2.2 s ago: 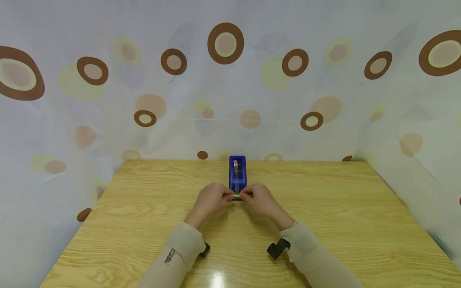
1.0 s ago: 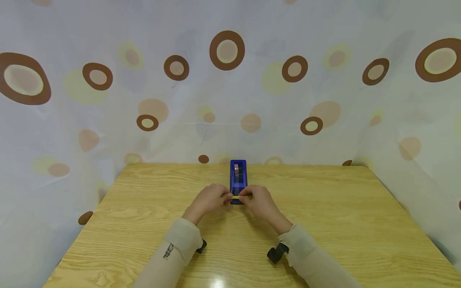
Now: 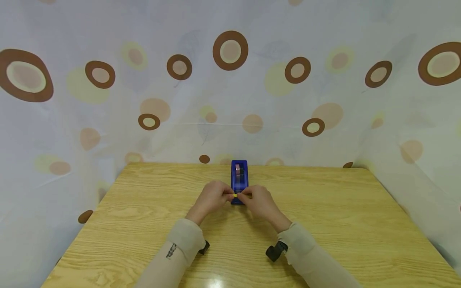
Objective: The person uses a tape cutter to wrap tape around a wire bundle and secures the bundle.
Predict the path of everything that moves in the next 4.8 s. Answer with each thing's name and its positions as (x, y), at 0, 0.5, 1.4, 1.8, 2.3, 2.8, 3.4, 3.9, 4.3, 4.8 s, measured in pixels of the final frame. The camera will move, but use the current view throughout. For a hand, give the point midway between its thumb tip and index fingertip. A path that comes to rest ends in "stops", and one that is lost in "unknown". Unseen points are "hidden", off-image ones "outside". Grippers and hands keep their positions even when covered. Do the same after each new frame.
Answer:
left hand: (239, 195) (240, 193) (240, 187) (241, 182) (242, 185) stops

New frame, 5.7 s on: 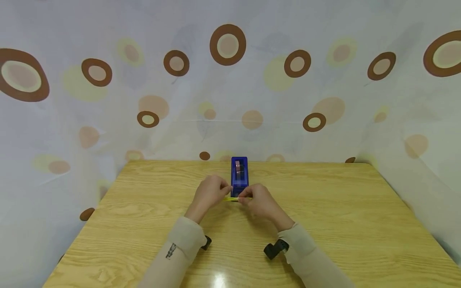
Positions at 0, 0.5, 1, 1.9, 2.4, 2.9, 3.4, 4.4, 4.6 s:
left hand: (234, 191) (236, 195) (243, 194) (243, 192) (243, 192) (243, 196) (244, 201) (240, 195) (239, 195)

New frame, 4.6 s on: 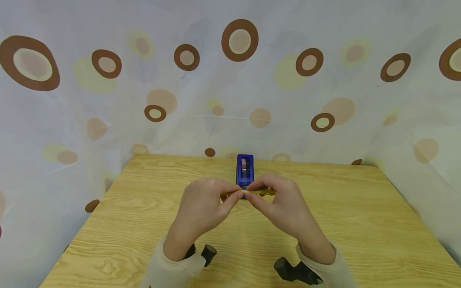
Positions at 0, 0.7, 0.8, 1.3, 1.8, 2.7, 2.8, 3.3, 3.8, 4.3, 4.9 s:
left hand: (249, 193) (249, 191) (249, 191) (248, 190) (247, 189) (249, 190) (249, 190) (248, 189) (244, 191) (240, 193) (237, 199)
right hand: (252, 191) (250, 190) (250, 190) (250, 190) (250, 190) (250, 189) (250, 189) (253, 189) (257, 190) (263, 192) (268, 199)

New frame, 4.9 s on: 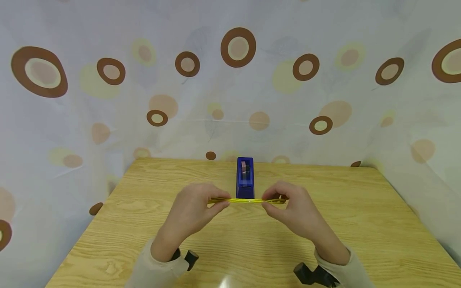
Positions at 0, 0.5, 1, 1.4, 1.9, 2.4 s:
yellow wire bundle: (246, 201) (243, 210) (243, 223) (242, 231) (240, 237) (239, 240)
left hand: (236, 200) (233, 209) (233, 221) (232, 227) (230, 233) (228, 236)
right hand: (266, 200) (264, 210) (263, 221) (262, 230) (261, 236) (261, 238)

